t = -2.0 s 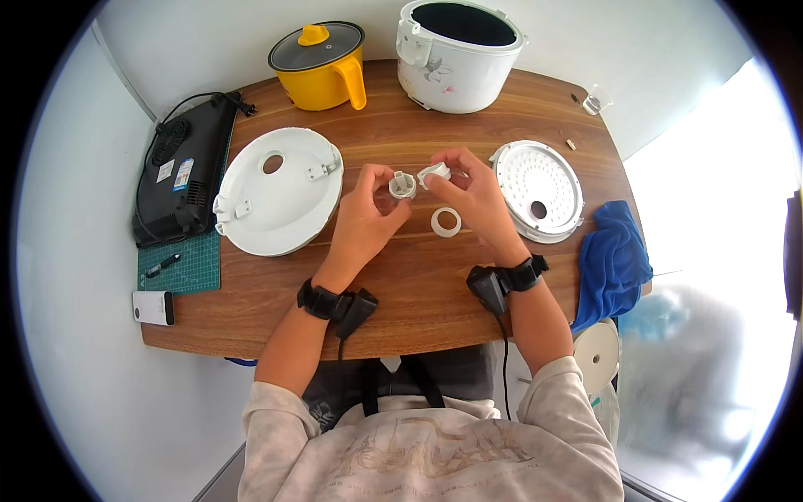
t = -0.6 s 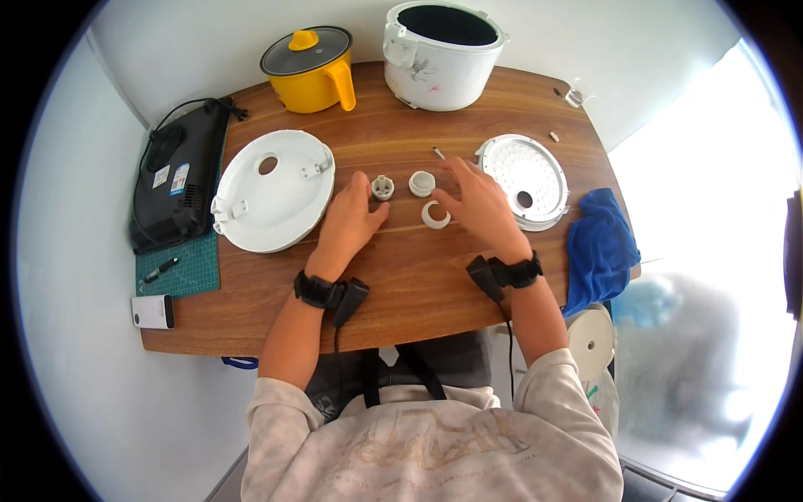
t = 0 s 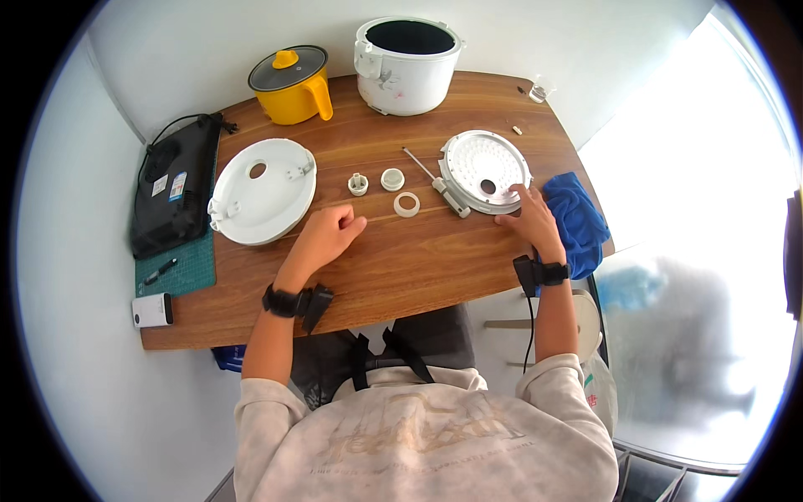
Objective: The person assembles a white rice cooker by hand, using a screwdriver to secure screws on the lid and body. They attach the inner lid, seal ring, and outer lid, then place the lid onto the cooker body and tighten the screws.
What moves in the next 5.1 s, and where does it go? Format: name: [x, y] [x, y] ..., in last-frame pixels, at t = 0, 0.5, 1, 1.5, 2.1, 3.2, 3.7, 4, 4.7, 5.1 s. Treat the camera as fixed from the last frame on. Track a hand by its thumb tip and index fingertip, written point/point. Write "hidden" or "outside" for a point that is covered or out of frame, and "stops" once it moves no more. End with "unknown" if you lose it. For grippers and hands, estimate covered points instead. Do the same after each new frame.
round dimpled inner lid: [484, 172] [484, 171] [489, 155] [361, 263] [340, 274] [342, 269] [350, 259] stops
grey-handled screwdriver: [439, 184] [439, 184] [439, 184] [439, 184] [439, 184] [439, 184] [440, 183] [447, 186] [469, 232] [451, 242]
left hand: [362, 222]/[339, 230] [304, 285]/[289, 299] [304, 282]/[293, 299] [297, 262]/[305, 248] [293, 276]/[281, 258] [305, 305]/[284, 262] [323, 308]/[297, 258] [316, 287]/[298, 250] [362, 280]/[344, 236] [364, 278]/[347, 235]
right hand: [502, 217]/[513, 188] [496, 217]/[490, 195] [496, 225]/[494, 199] [411, 300]/[405, 294] [384, 305]/[379, 301] [402, 282]/[382, 250] [447, 209]/[449, 192] [459, 202]/[461, 186] [495, 243]/[495, 234] [478, 250]/[477, 241]

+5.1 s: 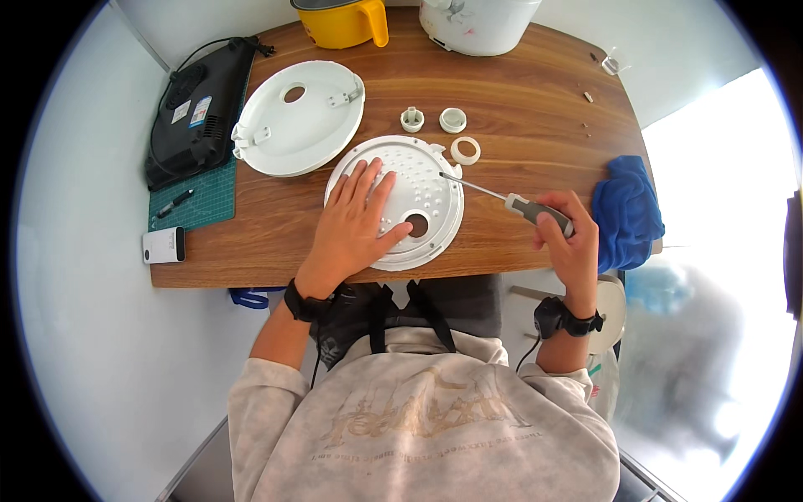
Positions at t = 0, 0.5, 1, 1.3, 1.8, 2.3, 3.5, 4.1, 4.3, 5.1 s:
grey-handled screwdriver: [513, 202] [524, 221] [532, 231] [538, 232] [532, 245] [523, 253] [473, 231] [450, 239] [442, 247] [446, 250]
left hand: [405, 225]/[391, 175] [346, 194]/[354, 172] [325, 219]/[333, 199] [327, 219]/[335, 207] [337, 219]/[339, 212] [438, 255]/[435, 238] [435, 251]/[434, 241] [440, 255]/[434, 244] stops
right hand: [539, 216]/[539, 206] [558, 218]/[554, 215] [569, 223]/[564, 222] [575, 227]/[568, 227] [569, 235]/[564, 238] [555, 245]/[556, 247] [464, 233]/[489, 204] [459, 224]/[482, 221] [459, 239]/[475, 237] [467, 233]/[480, 207]

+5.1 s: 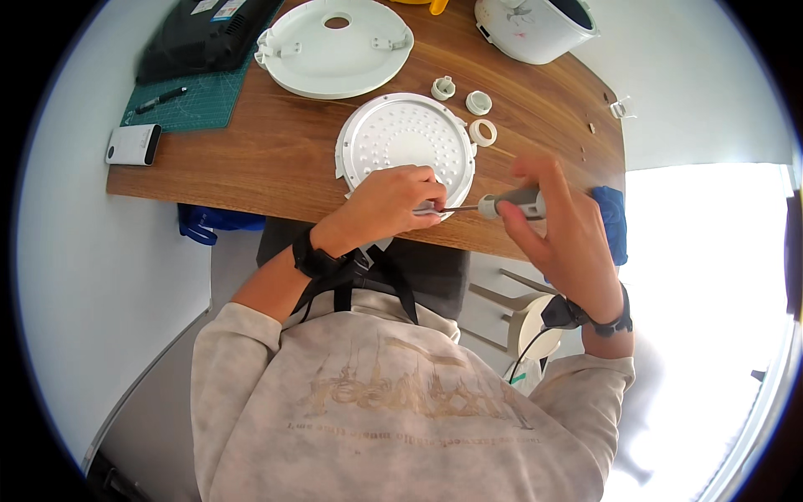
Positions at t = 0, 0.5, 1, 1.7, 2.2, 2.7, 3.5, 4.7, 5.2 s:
grey-handled screwdriver: [488, 207] [482, 212] [479, 210] [478, 215] [478, 216] [480, 214] [468, 219] [487, 205] [484, 209]
right hand: [498, 200]/[519, 180] [490, 219]/[511, 205] [484, 213]/[507, 196] [479, 224]/[503, 211] [480, 220]/[506, 204] [485, 208]/[506, 189] [469, 230]/[482, 215] [505, 195]/[524, 175] [494, 212]/[515, 191]

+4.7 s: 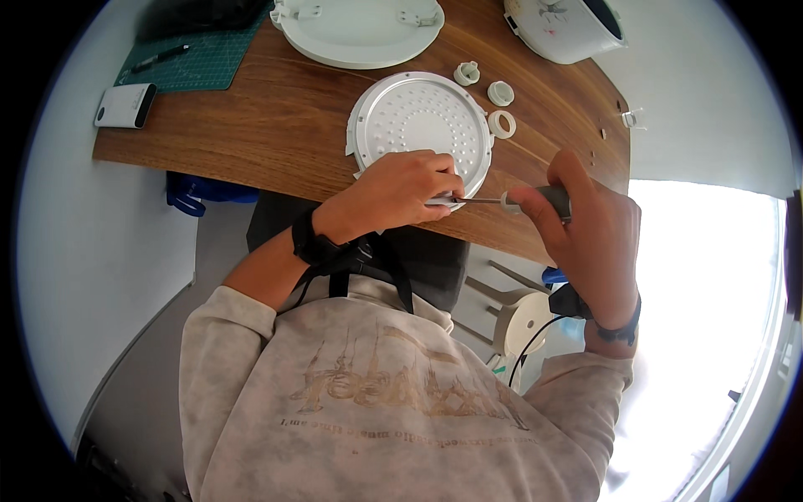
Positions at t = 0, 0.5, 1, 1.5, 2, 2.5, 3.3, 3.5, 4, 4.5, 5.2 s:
grey-handled screwdriver: [509, 202] [507, 206] [507, 205] [506, 204] [502, 212] [503, 216] [506, 220] [508, 228] [540, 243] [585, 226] [574, 222]
left hand: [446, 209]/[453, 197] [446, 210]/[454, 198] [446, 209]/[453, 198] [445, 210]/[453, 198] [445, 209]/[453, 198] [446, 210]/[454, 198] [449, 211]/[453, 200] [450, 208]/[452, 199] [450, 200]/[447, 196] [307, 109]/[310, 98] [241, 70]/[241, 66]
right hand: [529, 194]/[551, 177] [517, 210]/[542, 192] [516, 214]/[544, 193] [513, 214]/[542, 189] [502, 228]/[530, 206] [506, 233]/[533, 204] [524, 244]/[527, 227] [539, 270]/[525, 250] [567, 276]/[570, 273] [603, 246]/[611, 253] [596, 238]/[593, 247]

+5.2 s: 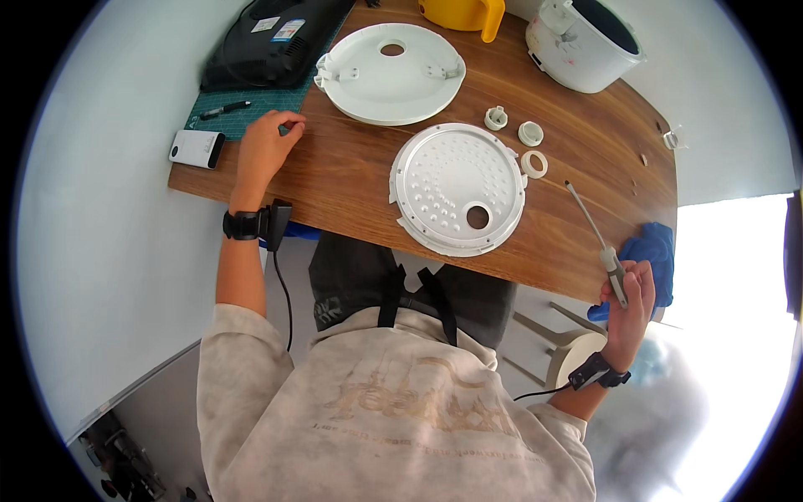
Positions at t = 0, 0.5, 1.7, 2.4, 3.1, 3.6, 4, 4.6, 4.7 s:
round dimpled inner lid: [458, 190] [458, 190] [458, 190] [477, 205] [511, 202] stops
grey-handled screwdriver: [609, 256] [605, 260] [591, 284] [556, 279] [540, 257] [538, 255] [530, 247] [518, 232] [516, 230]
left hand: [298, 124]/[298, 120] [279, 114]/[278, 108] [313, 144]/[309, 138] [415, 221]/[426, 201] [458, 210]/[473, 206] [459, 210]/[473, 207] [463, 211]/[474, 208] stops
right hand: [630, 271]/[629, 280] [628, 274]/[626, 284] [582, 310]/[579, 268] [554, 300]/[555, 266] [547, 265]/[548, 251] [545, 260]/[545, 249] [536, 250]/[543, 253] [531, 242]/[540, 242] [537, 245]/[537, 239]

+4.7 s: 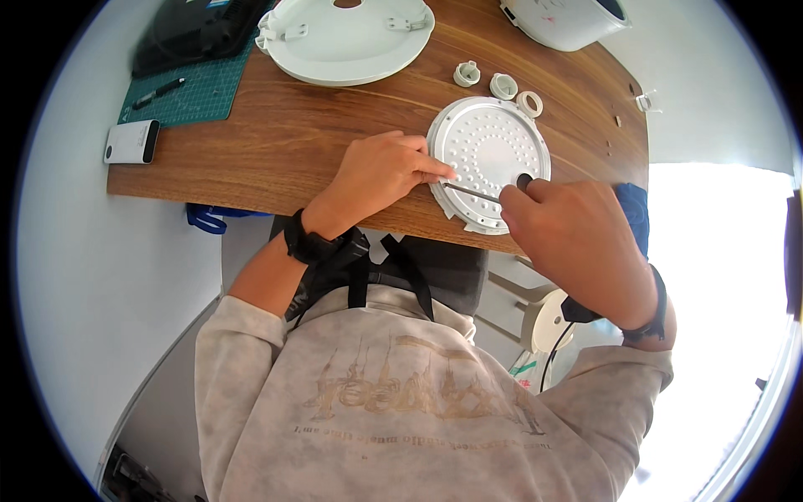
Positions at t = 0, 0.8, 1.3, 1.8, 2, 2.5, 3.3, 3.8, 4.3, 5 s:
grey-handled screwdriver: [501, 201] [504, 174] [513, 175] [521, 167] [518, 164] [501, 157] [491, 162] [486, 174] [489, 179] [517, 169]
right hand: [525, 216]/[525, 211] [515, 165]/[522, 169] [524, 155]/[529, 144] [535, 150]/[562, 156] [534, 149]/[562, 135] [495, 136]/[533, 111] [467, 148]/[493, 110] [471, 178]/[480, 138] [489, 169]/[510, 143] [530, 159]/[550, 147]

